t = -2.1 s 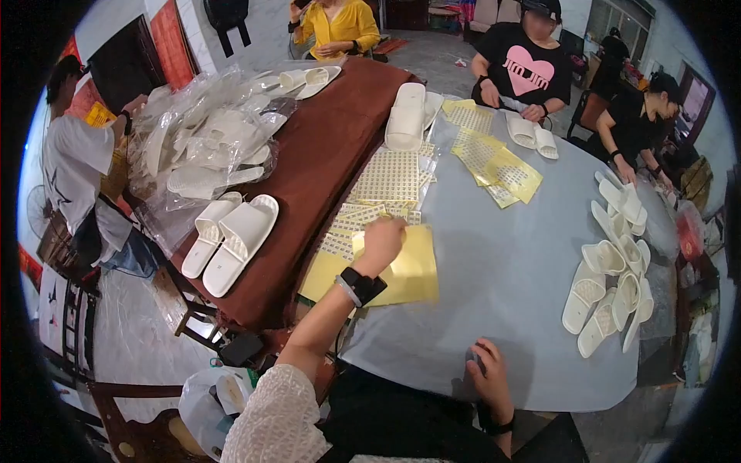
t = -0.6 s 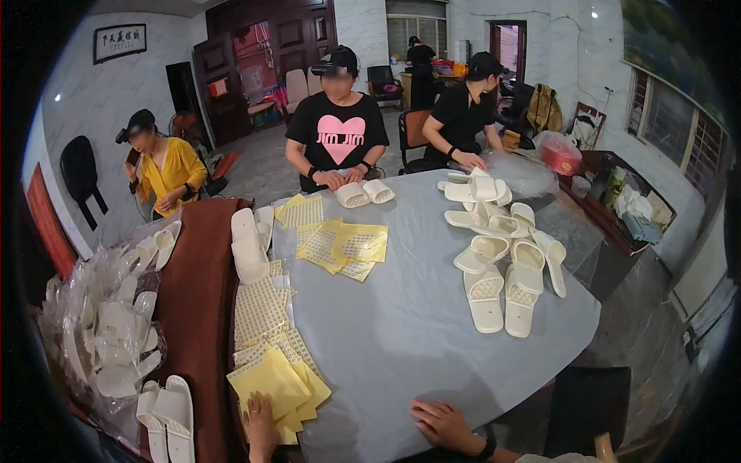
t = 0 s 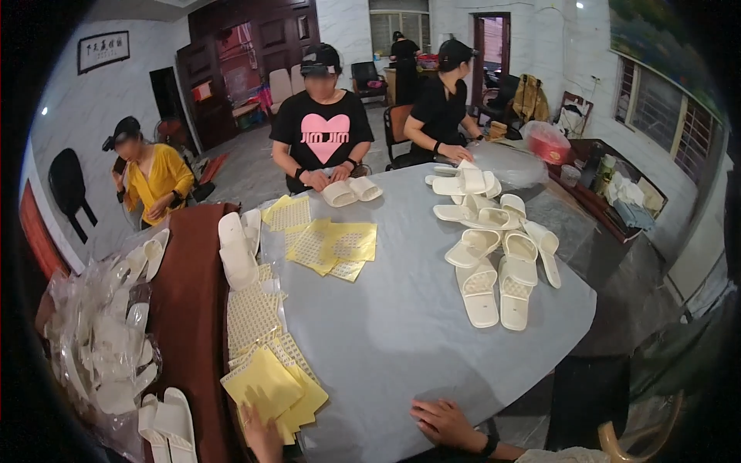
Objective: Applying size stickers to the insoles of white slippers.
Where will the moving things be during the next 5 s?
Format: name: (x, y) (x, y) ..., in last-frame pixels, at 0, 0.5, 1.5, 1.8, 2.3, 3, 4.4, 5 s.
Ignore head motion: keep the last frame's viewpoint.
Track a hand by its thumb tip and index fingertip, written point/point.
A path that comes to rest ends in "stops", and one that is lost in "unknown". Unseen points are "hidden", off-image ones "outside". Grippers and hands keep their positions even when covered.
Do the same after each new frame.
pair of white slippers: (168, 431) (168, 431) (175, 413) (197, 424) (377, 412) (388, 394) stops
left hand: (269, 419)/(254, 404) (182, 450)/(164, 453) (213, 434)/(187, 406) outside/(196, 431) (382, 406)/(374, 388) (394, 433)/(365, 411) (362, 425)/(357, 421) (361, 420)/(353, 418)
right hand: (419, 424)/(413, 413) (418, 425)/(411, 414) (419, 425)/(412, 414) (421, 426)/(414, 415) (434, 425)/(435, 402) (436, 402)/(441, 369) (413, 413)/(417, 408) (406, 408)/(412, 406)

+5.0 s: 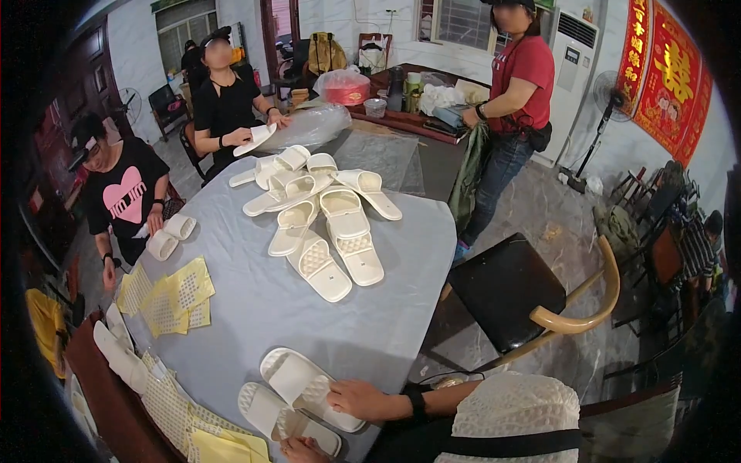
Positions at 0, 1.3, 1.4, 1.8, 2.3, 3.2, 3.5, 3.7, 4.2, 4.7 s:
left hand: (310, 439)/(303, 441) (314, 445)/(310, 442) (314, 447)/(312, 443) (314, 445)/(313, 441) (315, 439)/(301, 429) (314, 439)/(306, 437) (314, 437)/(306, 434) (316, 438)/(307, 434) (329, 443)/(309, 439) (356, 430)/(333, 419)

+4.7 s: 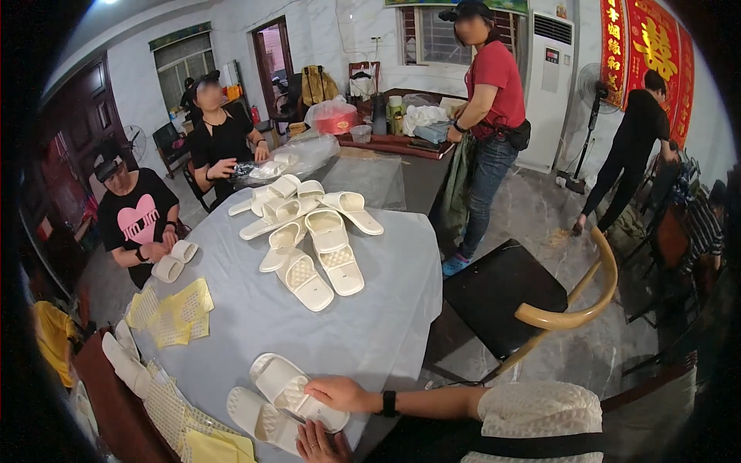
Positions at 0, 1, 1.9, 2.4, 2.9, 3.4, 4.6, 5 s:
left hand: (341, 436)/(317, 423) (349, 437)/(332, 426) (345, 439)/(323, 428) (343, 445)/(321, 432) (346, 442)/(326, 429) (342, 443)/(329, 433) (340, 453)/(314, 443) (333, 453)/(311, 442)
right hand: (312, 393)/(308, 389) (336, 420)/(326, 407) (334, 436)/(319, 420) (332, 436)/(317, 417) (336, 428)/(323, 395) (334, 425)/(321, 398) (328, 421)/(323, 408) (325, 420)/(321, 408)

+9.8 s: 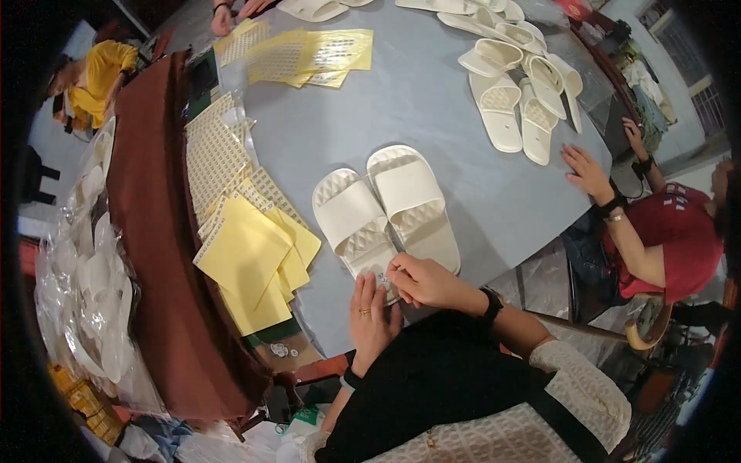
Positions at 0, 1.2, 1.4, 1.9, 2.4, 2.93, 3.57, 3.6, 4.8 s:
yellow size sticker sheet: (247, 252) (247, 252) (247, 252) (247, 252) (230, 243) (384, 283) (388, 277) (387, 272) (410, 269)
left hand: (394, 306)/(382, 285) (394, 304)/(383, 290) (329, 297)/(319, 291) (306, 283)/(291, 269) (241, 287)/(249, 278) (416, 325)/(423, 305) (349, 293)/(357, 289) (347, 292)/(355, 287) (378, 291)/(365, 277)
right hand: (392, 277)/(395, 276) (403, 285)/(404, 280) (414, 283)/(419, 282) (407, 291)/(414, 290) (405, 294)/(409, 292) (431, 268)/(420, 240) (448, 246)/(449, 219) (452, 242)/(457, 216) (394, 295)/(399, 288)

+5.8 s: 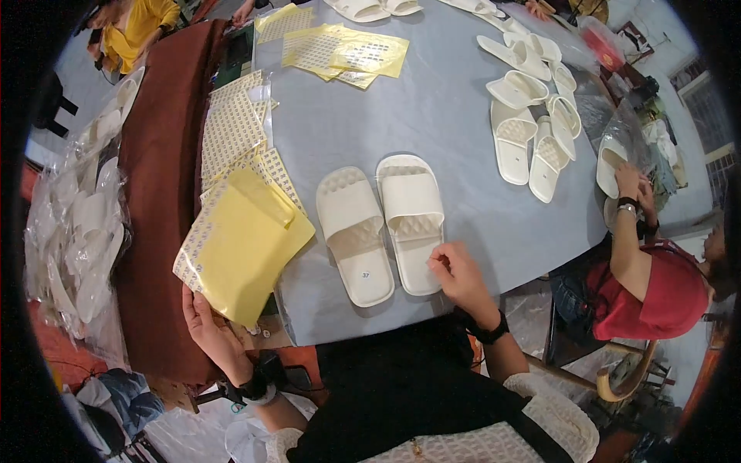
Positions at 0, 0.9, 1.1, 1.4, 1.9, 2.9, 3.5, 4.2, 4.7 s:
pair of white slippers: (384, 230) (386, 223) (388, 223) (496, 149) (554, 107) stops
yellow size sticker sheet: (236, 255) (296, 262) (292, 270) (315, 263) stops
white slippers in clear plastic bag: (100, 275) (100, 275) (100, 275) (100, 275) (100, 275) (100, 275) (107, 276) (84, 240) (353, 197)
left hand: (196, 297)/(191, 281) (254, 269)/(231, 251) (305, 275)/(279, 251) (330, 284)/(306, 254) (339, 269)/(314, 233) (147, 225)/(130, 232) (92, 293)/(85, 309) (57, 283)/(64, 282) (184, 148)/(212, 143)
right hand: (435, 261)/(437, 256) (366, 266)/(369, 228) (357, 254)/(369, 219) (457, 161)/(474, 143) (438, 243)/(428, 213) (426, 286)/(419, 260) (417, 291)/(409, 257) (419, 290)/(413, 256) (429, 225)/(461, 157)

